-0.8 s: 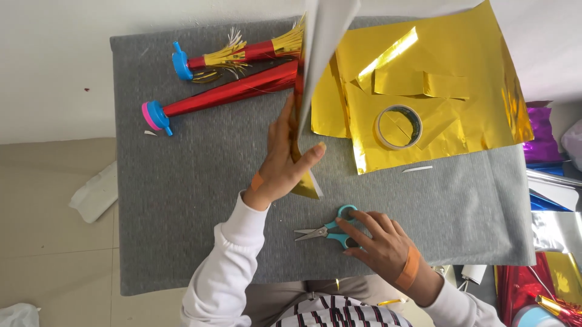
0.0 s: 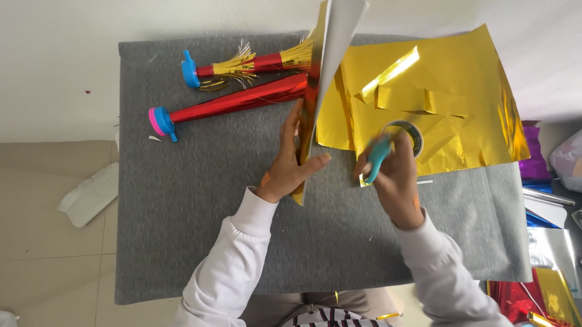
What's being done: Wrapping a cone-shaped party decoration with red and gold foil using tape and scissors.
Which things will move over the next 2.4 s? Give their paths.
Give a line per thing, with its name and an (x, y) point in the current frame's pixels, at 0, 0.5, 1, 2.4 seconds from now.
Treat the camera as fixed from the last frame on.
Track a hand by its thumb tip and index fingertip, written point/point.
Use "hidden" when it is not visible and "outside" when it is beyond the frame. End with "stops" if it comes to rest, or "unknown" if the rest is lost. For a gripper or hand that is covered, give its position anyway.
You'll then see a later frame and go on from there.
folded gold foil sheet with white back: (316, 95) (341, 104) (349, 106) (299, 87)
teal-handled scissors: (380, 154) (369, 138) (368, 141) (335, 165)
left hand: (330, 159)/(300, 101) (343, 176)/(315, 112) (342, 172)/(315, 114) (277, 119)/(273, 96)
right hand: (360, 168)/(371, 138) (344, 144)/(348, 118) (329, 144)/(343, 123) (308, 180)/(318, 149)

